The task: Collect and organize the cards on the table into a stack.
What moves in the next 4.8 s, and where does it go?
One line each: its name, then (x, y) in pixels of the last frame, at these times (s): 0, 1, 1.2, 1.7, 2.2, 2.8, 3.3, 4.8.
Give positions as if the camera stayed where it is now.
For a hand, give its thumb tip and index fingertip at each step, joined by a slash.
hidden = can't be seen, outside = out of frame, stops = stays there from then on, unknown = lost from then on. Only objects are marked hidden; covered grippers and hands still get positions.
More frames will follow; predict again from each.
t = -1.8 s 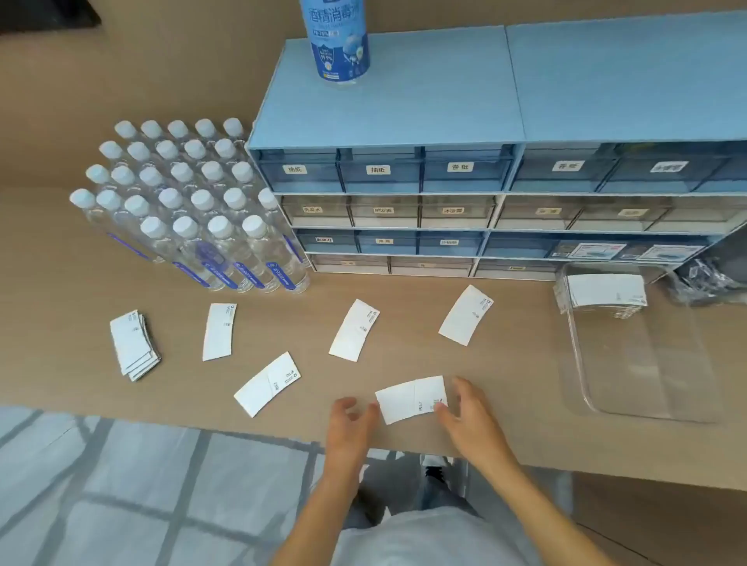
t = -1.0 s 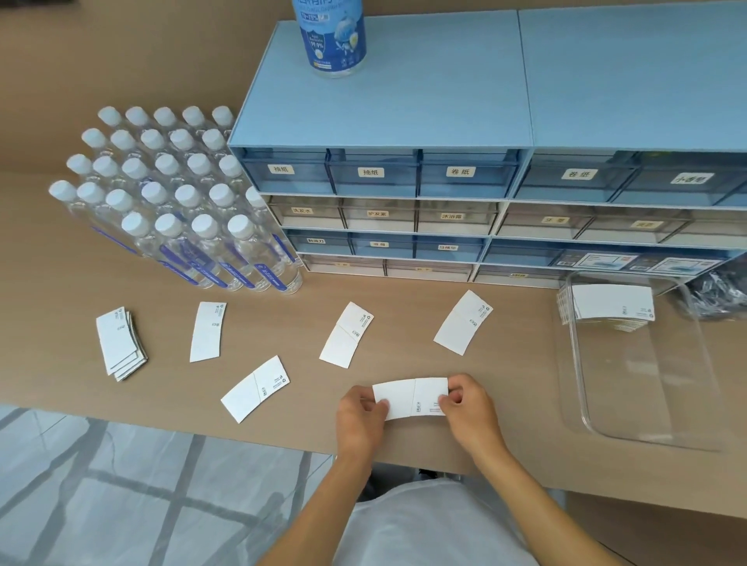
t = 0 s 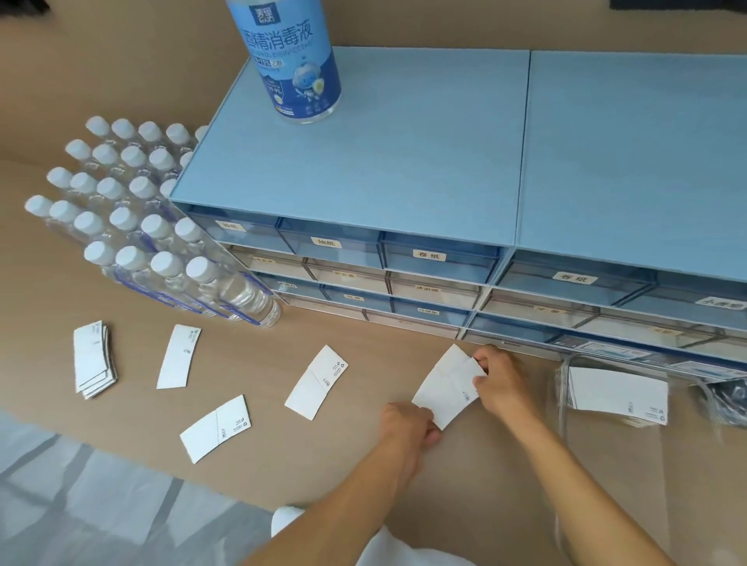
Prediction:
white paper card: (453, 393) (375, 402) (330, 403) (297, 386) (297, 381) (264, 431) (218, 436) (187, 427)
white paper card: (441, 371) (365, 377) (329, 375) hidden hidden hidden hidden hidden
left hand: (429, 424)/(424, 416) (346, 415)/(340, 425) (310, 422)/(302, 424) (281, 408)/(274, 405) (279, 402)/(271, 402) (239, 452)/(231, 450) (191, 452)/(177, 464) (162, 451)/(151, 460)
right hand: (487, 380)/(472, 365) (398, 384)/(392, 381) (354, 384)/(345, 379) (319, 360)/(318, 358) (317, 357)/(318, 354) (289, 414)/(294, 413) (249, 421)/(254, 427) (213, 405)/(223, 405)

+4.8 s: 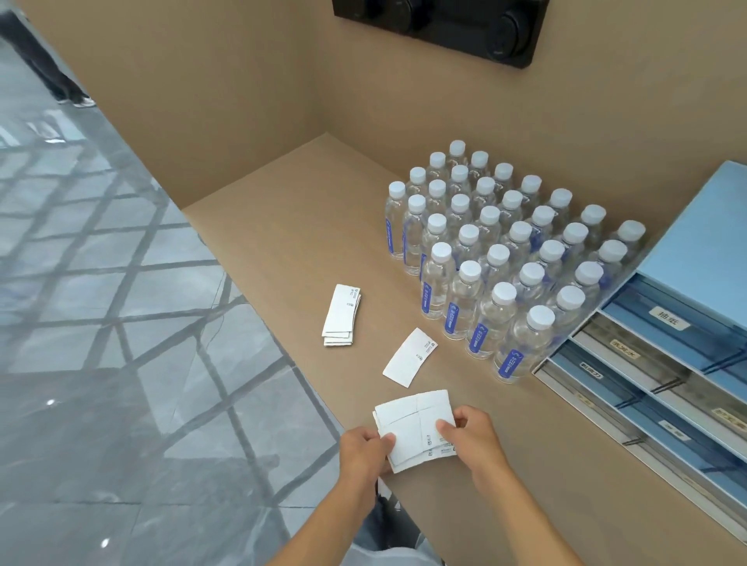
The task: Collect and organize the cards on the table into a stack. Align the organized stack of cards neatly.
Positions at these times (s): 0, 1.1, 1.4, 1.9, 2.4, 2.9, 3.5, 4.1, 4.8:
white paper card: (417, 433) (388, 352) (392, 351) (465, 409) (541, 520) (543, 539) (538, 549) (535, 552) (535, 555)
left hand: (388, 440)/(383, 443) (375, 367)/(365, 368) (372, 358)/(368, 362) (438, 408)/(434, 396) (515, 503)/(516, 487) (515, 518)/(514, 502) (494, 523)/(513, 516) (513, 536)/(536, 524) (519, 519)/(535, 541)
right hand: (442, 427)/(446, 431) (409, 335)/(413, 338) (414, 340)/(411, 333) (489, 416)/(492, 411) (560, 551)/(559, 543) outside/(566, 560) outside (558, 563)/(554, 546) outside/(549, 560)

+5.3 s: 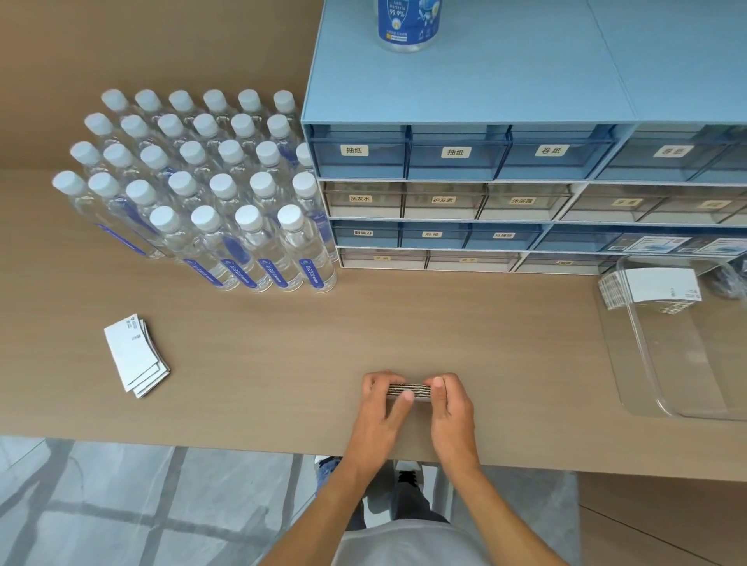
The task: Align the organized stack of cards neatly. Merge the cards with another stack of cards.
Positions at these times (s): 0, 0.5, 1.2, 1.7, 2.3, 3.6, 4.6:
white paper card: (410, 392) (415, 392) (349, 361) (235, 360) (119, 352) (113, 368) (185, 344)
stack of white cards: (135, 355) (135, 355) (135, 355) (135, 355) (135, 355) (153, 362) (216, 360)
left hand: (412, 389)/(410, 384) (392, 398)/(400, 386) (335, 382)/(318, 374) (229, 384)/(209, 387) (122, 374)/(127, 388) (125, 383)/(125, 385) (179, 357)/(187, 359)
right hand: (437, 378)/(423, 390) (428, 404)/(421, 391) (369, 356)/(366, 337) (253, 346)/(245, 332) (118, 330)/(113, 316) (104, 353)/(107, 339) (188, 336)/(199, 315)

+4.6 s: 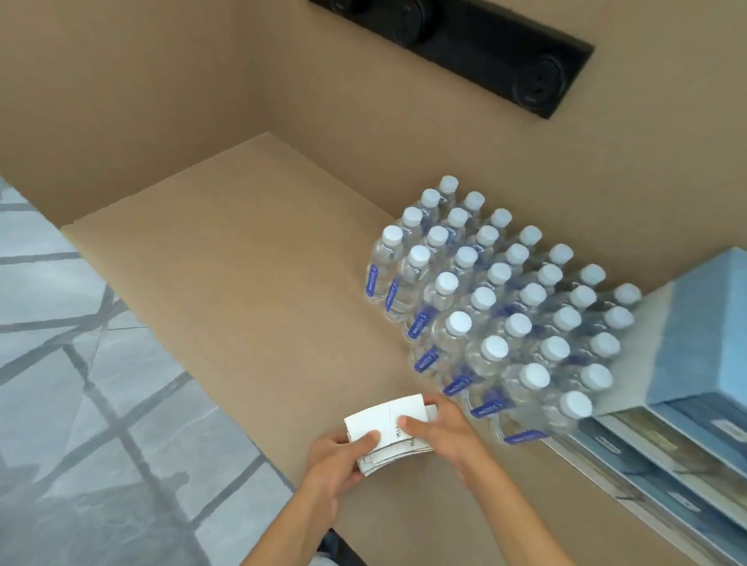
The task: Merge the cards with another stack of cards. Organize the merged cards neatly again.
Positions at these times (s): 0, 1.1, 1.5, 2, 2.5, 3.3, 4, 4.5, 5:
white paper card: (388, 425) outside outside outside outside outside outside outside outside
left hand: (380, 437)/(376, 436) outside outside outside outside outside outside outside outside
right hand: (399, 424)/(410, 405) outside outside outside outside outside outside outside outside

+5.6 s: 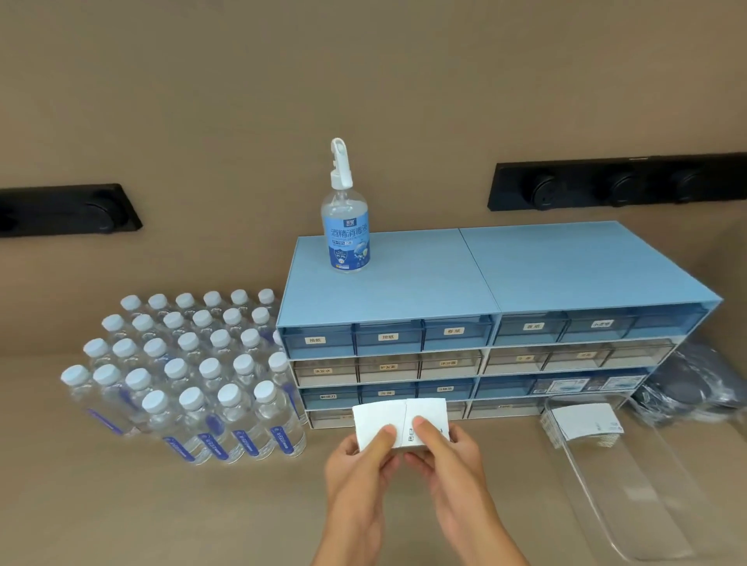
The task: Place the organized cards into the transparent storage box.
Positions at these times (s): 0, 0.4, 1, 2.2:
white paper card: (400, 422) (460, 430) (620, 430) (603, 452)
left hand: (393, 435)/(389, 432) (452, 442)/(447, 440) (619, 438)/(608, 437) (610, 449)/(625, 473)
right hand: (412, 425)/(411, 422) (472, 440)/(467, 436) (632, 438)/(626, 432) (607, 458)/(608, 476)

